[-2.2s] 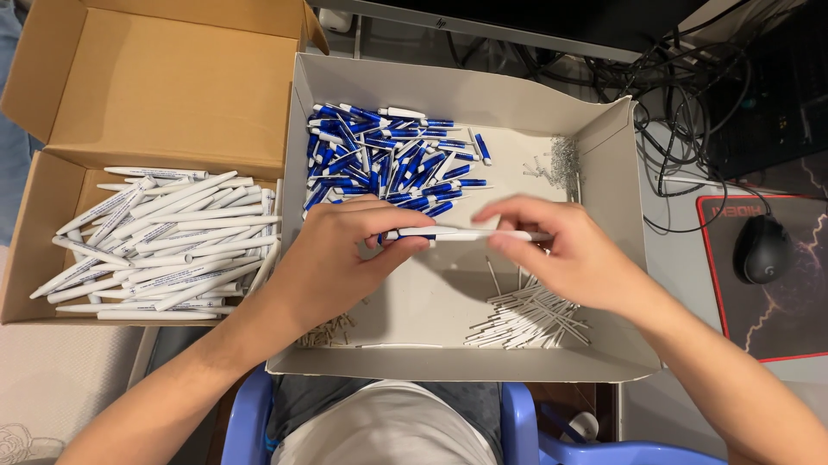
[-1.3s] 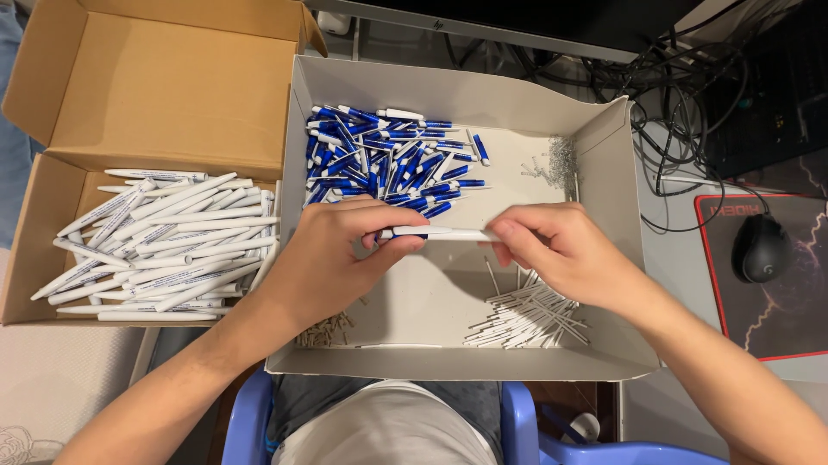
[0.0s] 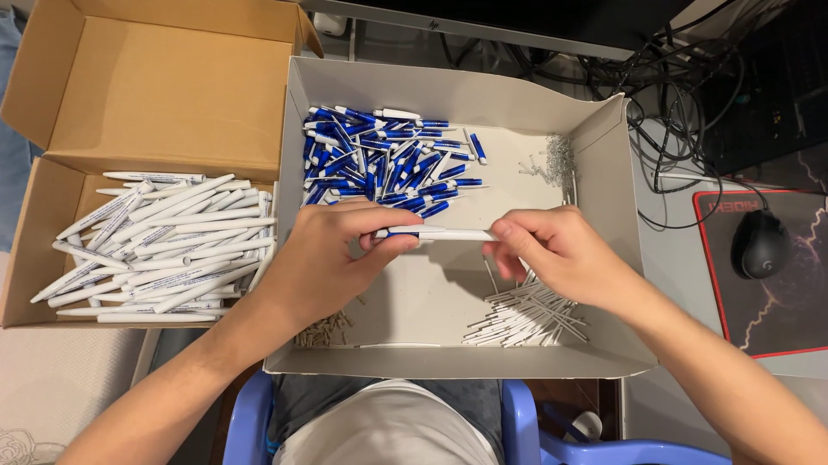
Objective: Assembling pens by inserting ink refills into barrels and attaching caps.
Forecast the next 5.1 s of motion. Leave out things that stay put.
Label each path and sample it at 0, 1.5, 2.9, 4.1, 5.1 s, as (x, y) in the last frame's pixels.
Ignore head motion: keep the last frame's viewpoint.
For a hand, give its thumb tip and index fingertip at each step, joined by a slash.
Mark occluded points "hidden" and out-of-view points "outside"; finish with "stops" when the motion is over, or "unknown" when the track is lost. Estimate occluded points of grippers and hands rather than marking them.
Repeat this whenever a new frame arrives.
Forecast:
white pen with blue cap: (446, 234) (458, 249) (451, 253) (431, 315) (442, 329)
left hand: (413, 242)/(420, 232) (417, 253)/(427, 240) (413, 251)/(415, 232) (346, 381)/(338, 384) unknown
right hand: (494, 228)/(493, 266) (486, 260)/(476, 258) (472, 266)/(454, 263) (450, 325)/(444, 313) (504, 294)/(503, 292)

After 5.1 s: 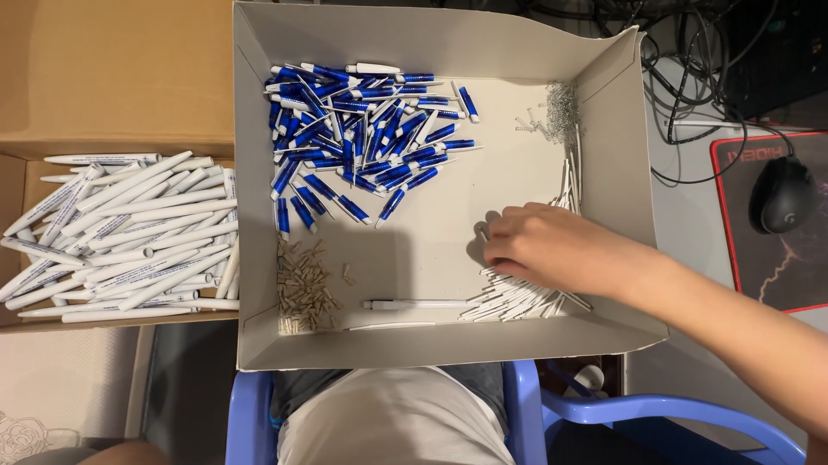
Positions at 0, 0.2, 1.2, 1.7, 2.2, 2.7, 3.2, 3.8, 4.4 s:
thin white ink refill: hidden hidden (548, 177) (455, 173) (416, 155) (398, 149) (405, 142) (437, 156) (435, 159)
small metal spring: hidden hidden hidden hidden hidden hidden (524, 123) (508, 144) (510, 148)
right hand: (499, 266)/(498, 264) (499, 266)/(504, 268) (555, 170)/(546, 145) (472, 184)/(488, 172) (548, 130)/(539, 130) (535, 122)/(532, 134) (521, 132)/(523, 115) (504, 147)/(508, 138) (500, 148)/(505, 144)

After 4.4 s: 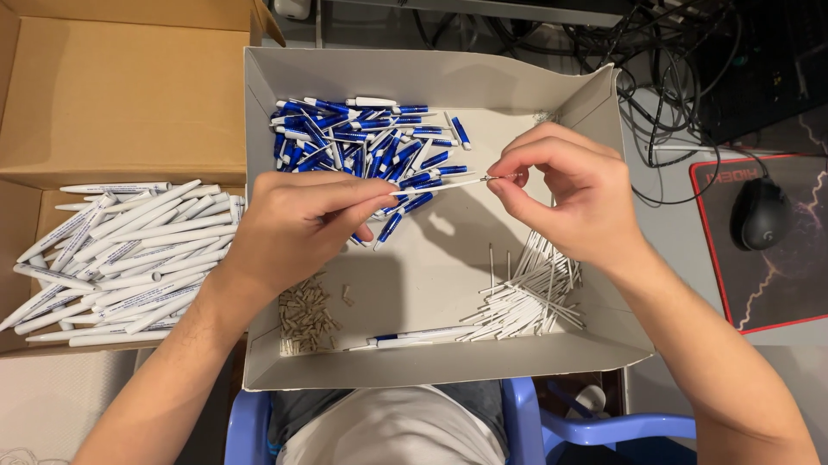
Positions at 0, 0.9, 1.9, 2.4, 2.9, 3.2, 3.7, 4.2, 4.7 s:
thin white ink refill: (430, 189) (437, 202) (441, 207) (431, 197) (435, 209) (438, 209) (438, 215) (446, 240) (454, 233)
small metal spring: (498, 178) (486, 196) (472, 194) (465, 193) hidden hidden hidden hidden hidden
left hand: (373, 196)/(396, 199) (390, 205)/(414, 204) (391, 213)/(420, 212) (381, 204)/(408, 203) (389, 212)/(416, 213) (391, 211)/(418, 211) (393, 218)/(416, 216) (401, 246)/(425, 229) (386, 238)/(397, 208)
right hand: (490, 178)/(493, 175) (473, 197)/(471, 195) (467, 197)/(468, 222) (474, 197)/(463, 184) (470, 202)/(465, 222) (473, 201)/(473, 233) (474, 211)/(456, 216) (489, 234)/(467, 239) (494, 231)/(477, 235)

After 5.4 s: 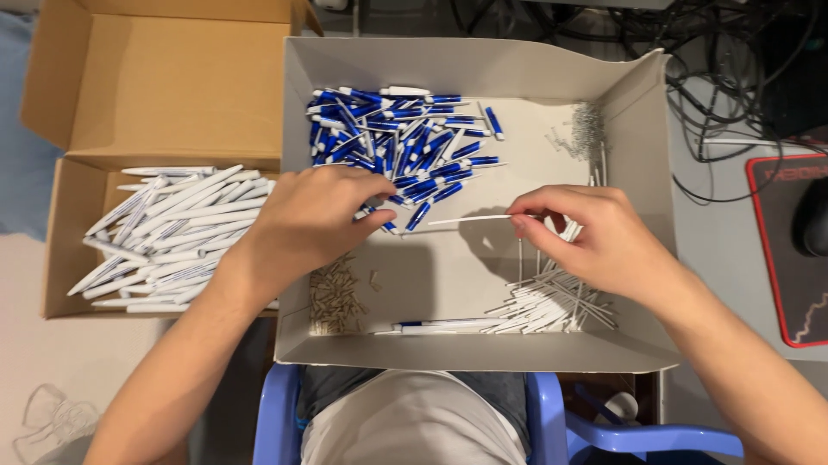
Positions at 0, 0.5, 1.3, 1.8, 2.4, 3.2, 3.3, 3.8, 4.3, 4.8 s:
thin white ink refill: (481, 218) (481, 216) (487, 202) (475, 244) (458, 238) (456, 245) (456, 245) (457, 240) (506, 205) (631, 119)
white pen barrel: hidden hidden hidden hidden hidden hidden hidden (191, 241) (143, 192) (444, 174)
blue pen cap with white clip: (386, 225) (386, 225) (385, 225) (391, 214) (360, 210) (374, 234) stops
left hand: (382, 213)/(389, 198) (366, 237)/(373, 216) (359, 230)/(382, 208) (388, 225)/(388, 213) (337, 217)/(350, 213) (363, 205)/(362, 222) (363, 197)/(340, 205) (199, 245)/(194, 242) (154, 207)/(142, 191) (420, 201)/(435, 166)
right hand: (524, 219)/(509, 220) (524, 217)/(510, 219) (525, 217)/(514, 214) (513, 242)/(504, 240) (479, 238)/(478, 234) (478, 247)/(477, 238) (475, 244)/(473, 235) (488, 234)/(491, 233) (528, 220)/(529, 218) (572, 163)/(573, 156)

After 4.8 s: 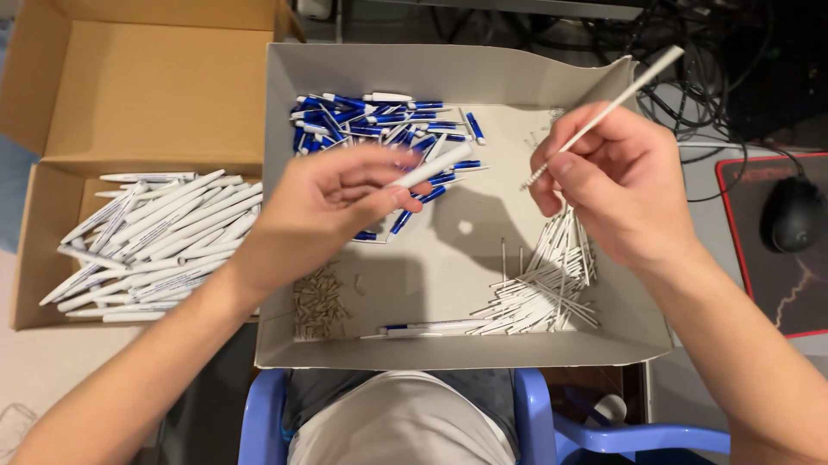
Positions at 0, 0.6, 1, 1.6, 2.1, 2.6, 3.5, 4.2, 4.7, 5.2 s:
thin white ink refill: (603, 115) (562, 134) (496, 151) hidden hidden hidden hidden hidden hidden hidden
small metal spring: (530, 182) (493, 174) hidden hidden hidden hidden hidden hidden hidden hidden
white pen barrel: (427, 171) (438, 200) (427, 199) (350, 142) (343, 150) (387, 192) (390, 188) (392, 192) stops
blue pen cap with white clip: (366, 236) (366, 236) (366, 236) (366, 236) (366, 236) (380, 227) (411, 207) (419, 212) stops
left hand: (403, 196)/(418, 163) (420, 216)/(436, 200) (417, 215)/(422, 205) (356, 171)/(345, 156) (357, 178)/(360, 175) (353, 228)/(361, 215) (402, 219)/(387, 209) (413, 226)/(388, 222) stops
right hand: (550, 159)/(551, 152) (509, 168)/(513, 158) (474, 180)/(470, 164) (427, 229)/(422, 224) (359, 269)/(360, 276) (436, 243)/(422, 234) (454, 201)/(441, 202) (450, 210)/(440, 214) (445, 218)/(431, 222) (447, 215)/(432, 214)

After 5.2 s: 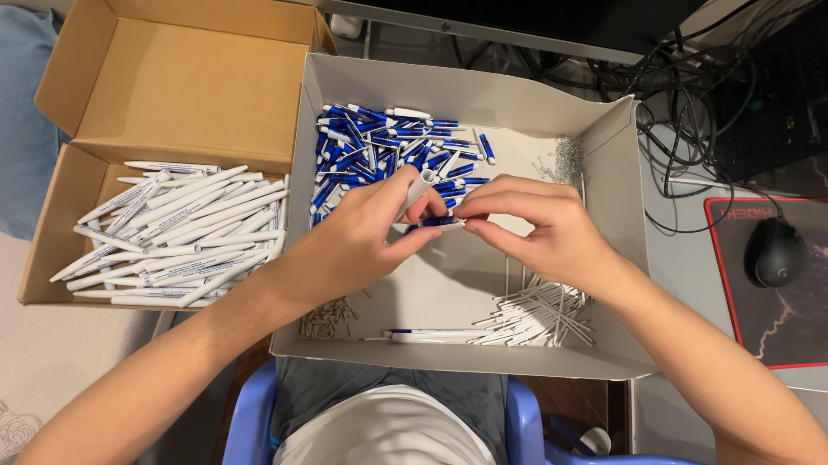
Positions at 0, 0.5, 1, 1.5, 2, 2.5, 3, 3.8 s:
white pen barrel: (414, 194) (412, 201) (412, 187) (423, 176) (430, 213) (433, 217) stops
blue pen cap with white clip: (439, 222) (448, 223) (456, 226) (513, 195) (510, 208) (501, 213) (497, 218) (492, 215)
left hand: (438, 229)/(414, 222) (442, 228)/(417, 222) (437, 228)/(416, 213) (428, 193)/(419, 203) (429, 220)/(446, 206) (437, 224)/(449, 217) (438, 229)/(448, 222) (443, 216)/(454, 217)
right hand: (469, 219)/(456, 216) (467, 220)/(459, 213) (466, 223)/(454, 209) (516, 198)/(508, 184) (502, 211)/(498, 203) (492, 216)/(486, 207) (485, 222)/(480, 214) (496, 212)/(485, 219)

